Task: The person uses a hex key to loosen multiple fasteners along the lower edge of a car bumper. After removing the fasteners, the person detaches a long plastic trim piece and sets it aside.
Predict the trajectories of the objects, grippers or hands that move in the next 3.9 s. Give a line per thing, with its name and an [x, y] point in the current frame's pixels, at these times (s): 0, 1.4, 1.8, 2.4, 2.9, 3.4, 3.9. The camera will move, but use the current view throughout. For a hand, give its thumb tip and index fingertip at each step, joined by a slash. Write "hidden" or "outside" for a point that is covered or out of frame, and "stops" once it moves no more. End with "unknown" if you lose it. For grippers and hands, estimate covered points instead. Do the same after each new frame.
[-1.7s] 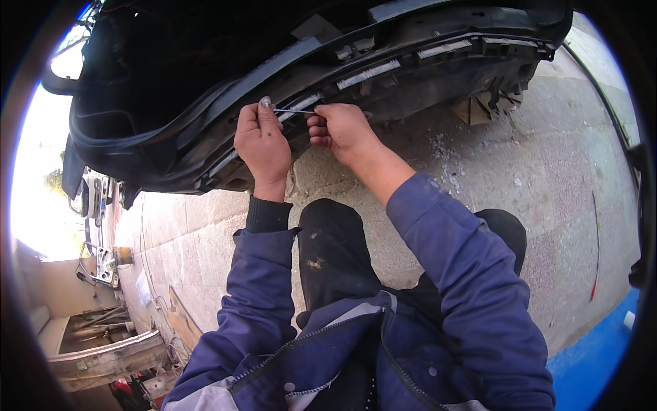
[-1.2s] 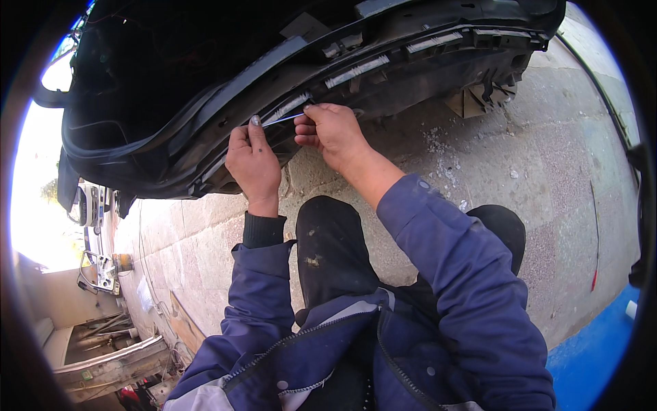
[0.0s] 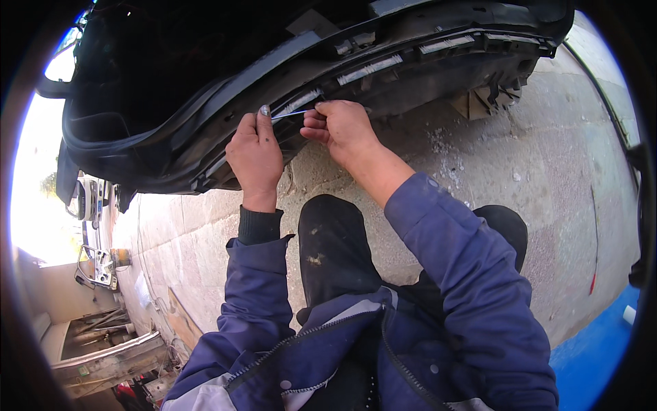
silver L-shaped hex key: [293, 114] hidden hidden [342, 140] [343, 131] stops
left hand: [264, 109]/[260, 130] [309, 144]/[300, 154] [379, 134]/[375, 134] [332, 146]/[326, 141] [320, 113]/[343, 116] [325, 98]/[343, 109] [327, 102]/[344, 111]
right hand: [318, 104]/[312, 108] [320, 101]/[313, 112] [316, 104]/[327, 109] [353, 128]/[363, 139] [359, 130]/[352, 146] [349, 128]/[340, 143] [346, 132]/[336, 146]

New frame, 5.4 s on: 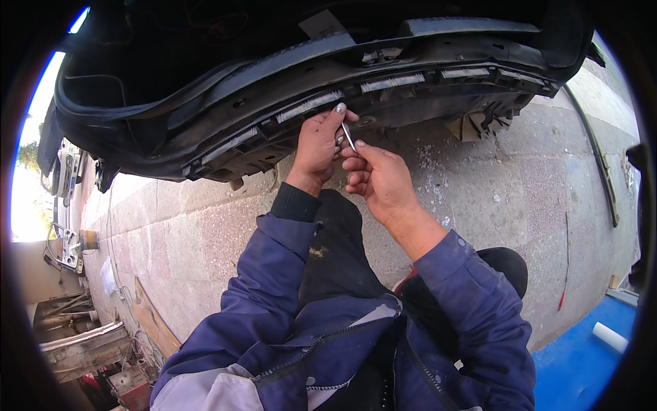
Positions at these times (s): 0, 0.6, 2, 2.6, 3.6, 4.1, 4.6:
right hand: [362, 143]/[346, 153] [360, 136]/[343, 151] [356, 143]/[365, 151] [357, 131]/[355, 152] [342, 152]/[356, 147] [345, 144]/[344, 158] [354, 140]/[356, 159]

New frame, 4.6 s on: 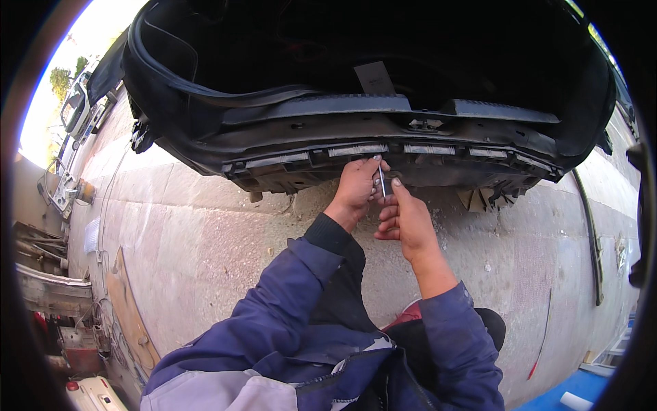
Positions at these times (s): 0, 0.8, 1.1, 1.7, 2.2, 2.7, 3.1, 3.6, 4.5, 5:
silver L-shaped hex key: [382, 183] [383, 179] [388, 179] [382, 178] [385, 182] [382, 183] [390, 176] [391, 172] stops
left hand: [377, 155]/[384, 169] [377, 154]/[385, 168] [379, 154]/[388, 168] [377, 155]/[388, 168] [381, 158]/[386, 175] [380, 161]/[384, 178] [368, 155]/[374, 166] [366, 152]/[366, 164] [365, 154]/[360, 161] [371, 166]/[373, 178]
right hand: [384, 189]/[381, 206] [398, 182]/[381, 199] [386, 191]/[385, 201] [384, 192]/[379, 196] [384, 190]/[390, 180] [382, 191]/[378, 202] [395, 189]/[391, 200] [398, 189]/[397, 196] [397, 189]/[396, 194] [403, 189]/[403, 195]

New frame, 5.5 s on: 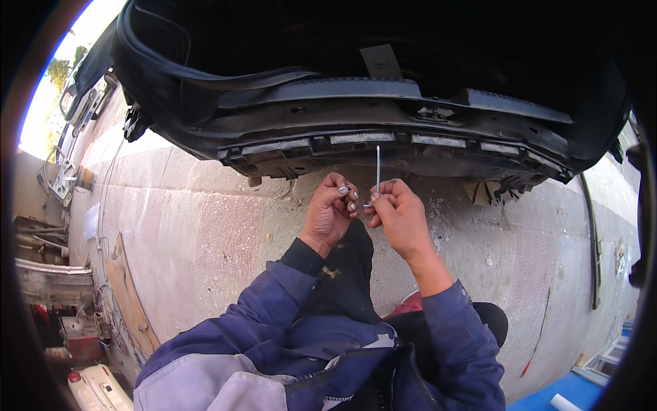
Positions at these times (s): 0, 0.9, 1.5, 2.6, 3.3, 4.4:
silver L-shaped hex key: [378, 177] [285, 176] [278, 176] [272, 181] [280, 186] [285, 183]
left hand: [342, 190]/[341, 187] [283, 211]/[275, 222] [277, 201]/[268, 208] [255, 182]/[271, 203] [262, 188]/[284, 208] [279, 201]/[264, 212]
right hand: [375, 194]/[373, 195] [284, 177]/[284, 186] [283, 177]/[281, 188] [277, 164]/[275, 177] [283, 163]/[281, 175] [284, 159]/[285, 170]

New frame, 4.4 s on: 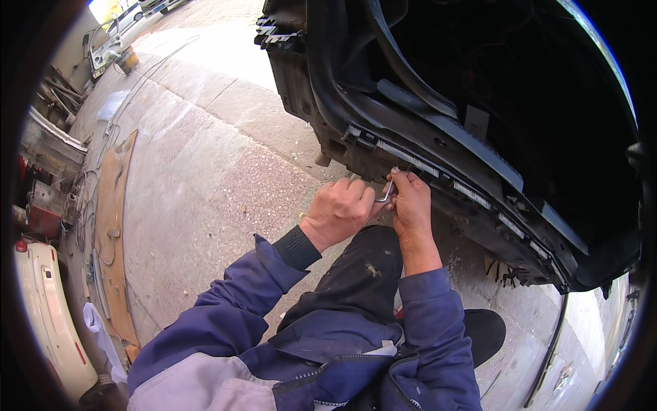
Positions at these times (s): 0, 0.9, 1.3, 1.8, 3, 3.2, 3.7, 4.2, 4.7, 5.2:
left hand: [377, 203]/[360, 205] [383, 185]/[406, 211] [401, 201]/[380, 204] [396, 196]/[378, 195] [381, 198]/[361, 203] [373, 191]/[382, 218] [378, 208]/[364, 209] [375, 203]/[365, 205] [376, 202]/[365, 203] [378, 199]/[366, 201]
right hand: [395, 168]/[389, 178] [397, 166]/[386, 175] [399, 166]/[391, 175] [397, 164]/[391, 172] [386, 162]/[382, 177] [384, 163]/[382, 178] [383, 162]/[384, 178] [384, 160]/[378, 177] stops

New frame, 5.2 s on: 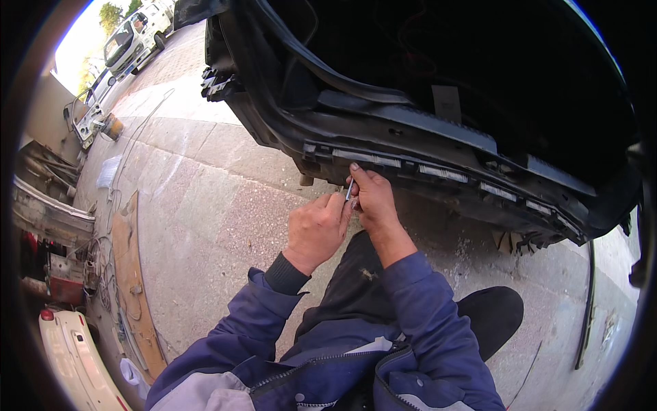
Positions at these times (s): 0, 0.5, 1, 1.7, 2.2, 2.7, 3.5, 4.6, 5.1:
silver L-shaped hex key: [349, 190] [348, 185] [339, 188] [340, 190] [337, 190] [338, 190] [333, 189] [344, 198] [349, 198]
long black plastic trim piece with white strips: [441, 174] [441, 174] [441, 174] [441, 174] [441, 174] [441, 174] [441, 174] [441, 174] [424, 207]
left hand: [348, 204]/[338, 209] [337, 187]/[336, 204] [333, 203]/[321, 202] [343, 206]/[330, 203] [320, 195]/[328, 208] [331, 204]/[325, 195] [323, 194]/[324, 204] [325, 182]/[336, 193] [352, 167]/[349, 179]
right hand: [353, 163]/[350, 180] [353, 166]/[347, 179] [348, 173]/[339, 182] [342, 170]/[340, 185] [340, 170]/[340, 186] [339, 169]/[339, 184] [338, 164]/[332, 180] [345, 172]/[347, 185] [348, 180]/[351, 195]

